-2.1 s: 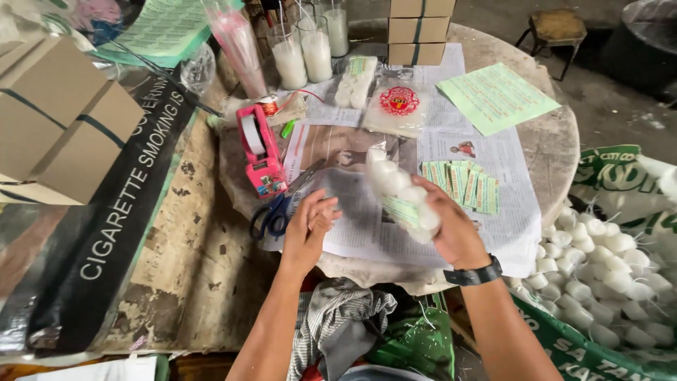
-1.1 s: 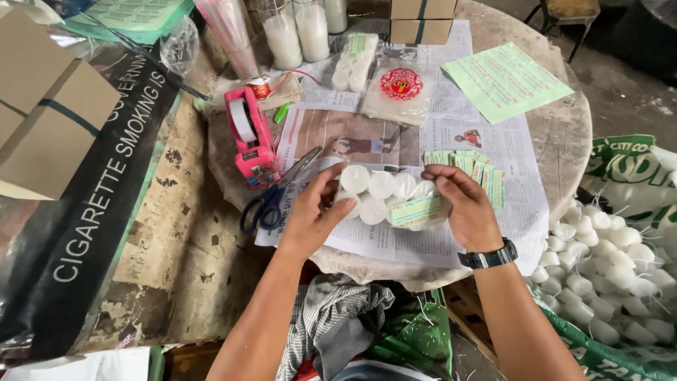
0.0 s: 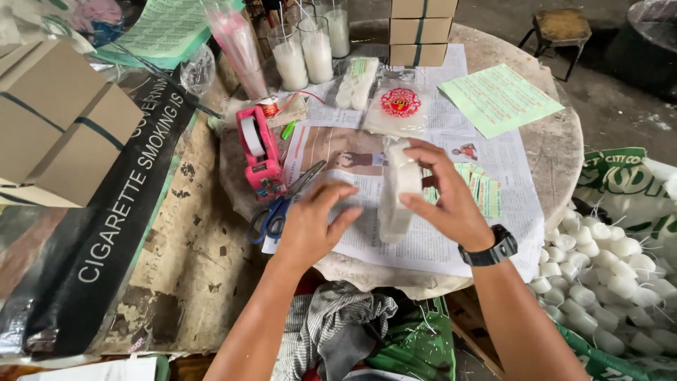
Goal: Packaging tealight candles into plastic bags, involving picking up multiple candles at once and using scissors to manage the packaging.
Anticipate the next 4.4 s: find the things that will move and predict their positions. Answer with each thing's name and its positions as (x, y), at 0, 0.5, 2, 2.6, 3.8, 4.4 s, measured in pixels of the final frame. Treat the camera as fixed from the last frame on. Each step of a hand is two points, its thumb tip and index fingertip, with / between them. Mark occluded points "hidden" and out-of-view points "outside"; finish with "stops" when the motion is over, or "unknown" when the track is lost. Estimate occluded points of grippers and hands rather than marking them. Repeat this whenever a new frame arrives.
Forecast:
clear bag of tealight candles with green label: (399, 190) (400, 194) (389, 195) (393, 199) (389, 203) (381, 205)
left hand: (358, 209)/(357, 191) (333, 220)/(326, 208) (268, 197)/(269, 197) (393, 154)/(392, 156) (374, 181)/(376, 184) (380, 162)/(388, 161)
right hand: (402, 195)/(408, 152) (412, 197)/(423, 160) (410, 172)/(402, 159) (409, 165)/(411, 148) (396, 197)/(395, 174) (396, 192)/(398, 158)

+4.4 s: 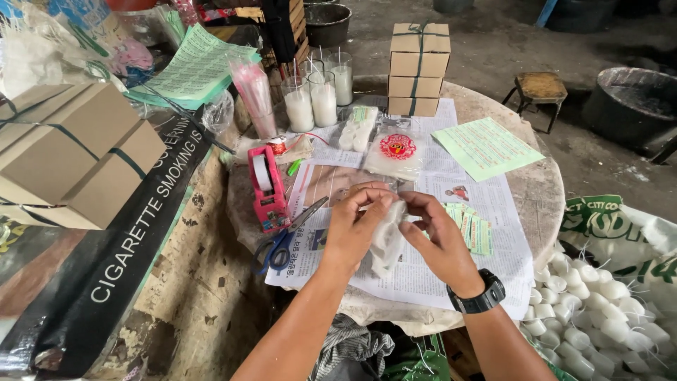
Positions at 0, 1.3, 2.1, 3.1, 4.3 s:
clear bag of tealight candles with green label: (387, 235) (391, 241) (390, 243) (378, 245) (373, 234)
left hand: (389, 197)/(395, 196) (394, 207)/(392, 206) (378, 222)/(378, 223) (379, 210)/(374, 217) (362, 205)/(361, 212)
right hand: (402, 224)/(403, 195) (402, 230)/(401, 200) (396, 233)/(396, 213) (390, 226)/(381, 216) (391, 220)/(390, 199)

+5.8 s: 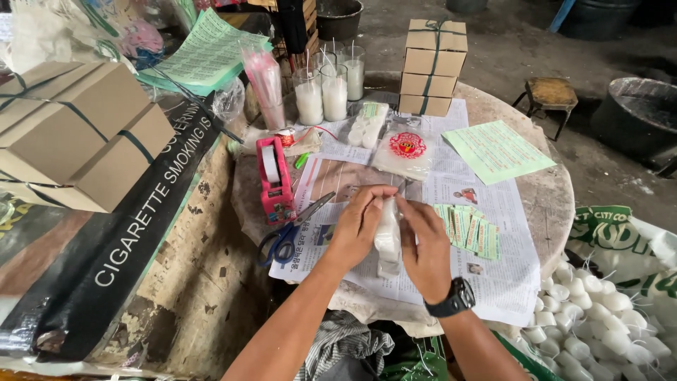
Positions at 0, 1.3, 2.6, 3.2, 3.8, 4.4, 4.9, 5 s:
clear bag of tealight candles with green label: (388, 233) (403, 236) (384, 242) (385, 234) (390, 236) (395, 229) (395, 218) (395, 209)
left hand: (376, 201)/(394, 192) (277, 177)/(265, 196) (368, 238)/(371, 266) (377, 249)/(376, 274) (392, 256)/(382, 266) (393, 242)/(381, 239) (409, 258)/(387, 213) (399, 237)/(378, 196)
right hand: (406, 221)/(397, 200) (412, 246)/(433, 197) (379, 264)/(388, 225) (378, 264)/(383, 239) (388, 262)/(390, 230) (394, 248)/(396, 213) (397, 218)/(409, 192) (401, 207)/(411, 183)

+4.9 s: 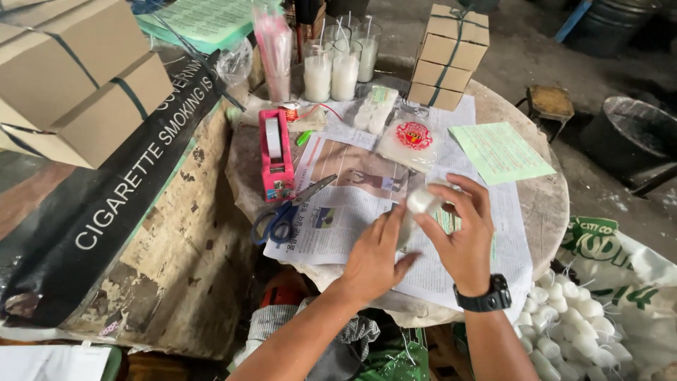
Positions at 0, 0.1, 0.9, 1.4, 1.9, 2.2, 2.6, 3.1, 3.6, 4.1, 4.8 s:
clear bag of tealight candles with green label: (415, 212) (417, 202) (385, 187) (378, 183) (374, 190) (375, 186) (383, 182) (381, 177) (383, 179) (372, 189) (388, 92)
left hand: (419, 253)/(404, 205) (412, 231)/(397, 186) (384, 180)/(370, 156) (383, 227)/(374, 189) (357, 193)/(359, 168) (387, 237)/(371, 187) (369, 186)/(353, 164) (378, 210)/(355, 159) (359, 165)/(348, 146) (377, 219)/(364, 179) (406, 90)/(393, 70)
right hand: (418, 212)/(434, 187) (426, 202)/(439, 177) (408, 157)/(416, 142) (387, 165)/(375, 150) (388, 176)/(377, 162) (396, 170)/(388, 152) (428, 153)/(424, 139) (429, 152)/(430, 137) (424, 157)/(423, 142) (424, 153)/(423, 139) (398, 184)/(399, 171)

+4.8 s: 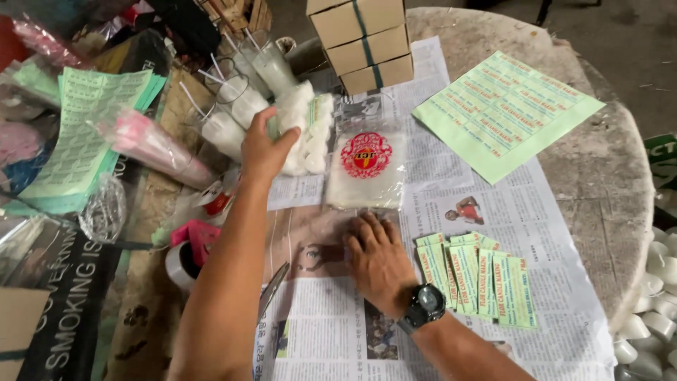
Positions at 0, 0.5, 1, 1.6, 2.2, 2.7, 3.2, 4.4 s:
stack of clear plastic bags with red logo: (366, 165) (366, 165) (365, 166) (369, 175) (361, 186) (359, 199) stops
left hand: (303, 130)/(276, 109) (295, 120)/(283, 110) (333, 219)/(325, 199) (347, 207)/(350, 194) (359, 256)/(357, 240) outside outside/(333, 378) outside
right hand: (348, 265)/(346, 242) (345, 258)/(342, 232) (348, 239)/(353, 212) (382, 228)/(385, 197) (371, 229)/(376, 220) (375, 221)/(362, 211) (376, 248)/(371, 235) (421, 212)/(402, 196)

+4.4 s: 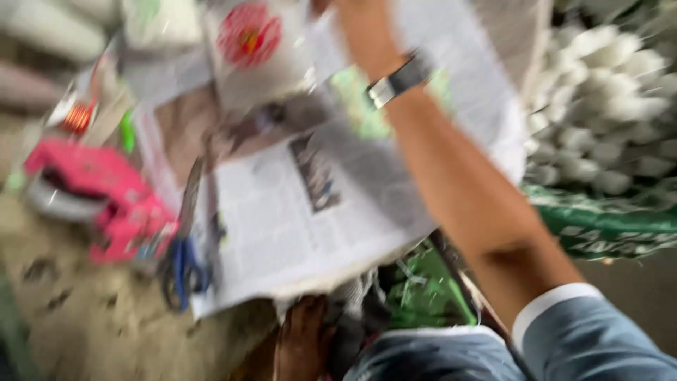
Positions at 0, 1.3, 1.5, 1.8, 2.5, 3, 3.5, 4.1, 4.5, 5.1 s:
blue-handled scissors: (185, 238) (185, 238) (179, 246) (169, 247) (334, 354) (444, 345) (463, 353) (458, 360) (431, 357) (442, 361)
white tealight candle: hidden hidden hidden hidden (601, 336) outside outside outside outside outside
right hand: outside (596, 130)/(601, 117) (559, 113)/(557, 86) (543, 101)/(534, 88) (620, 359)/(586, 295) outside outside outside outside outside

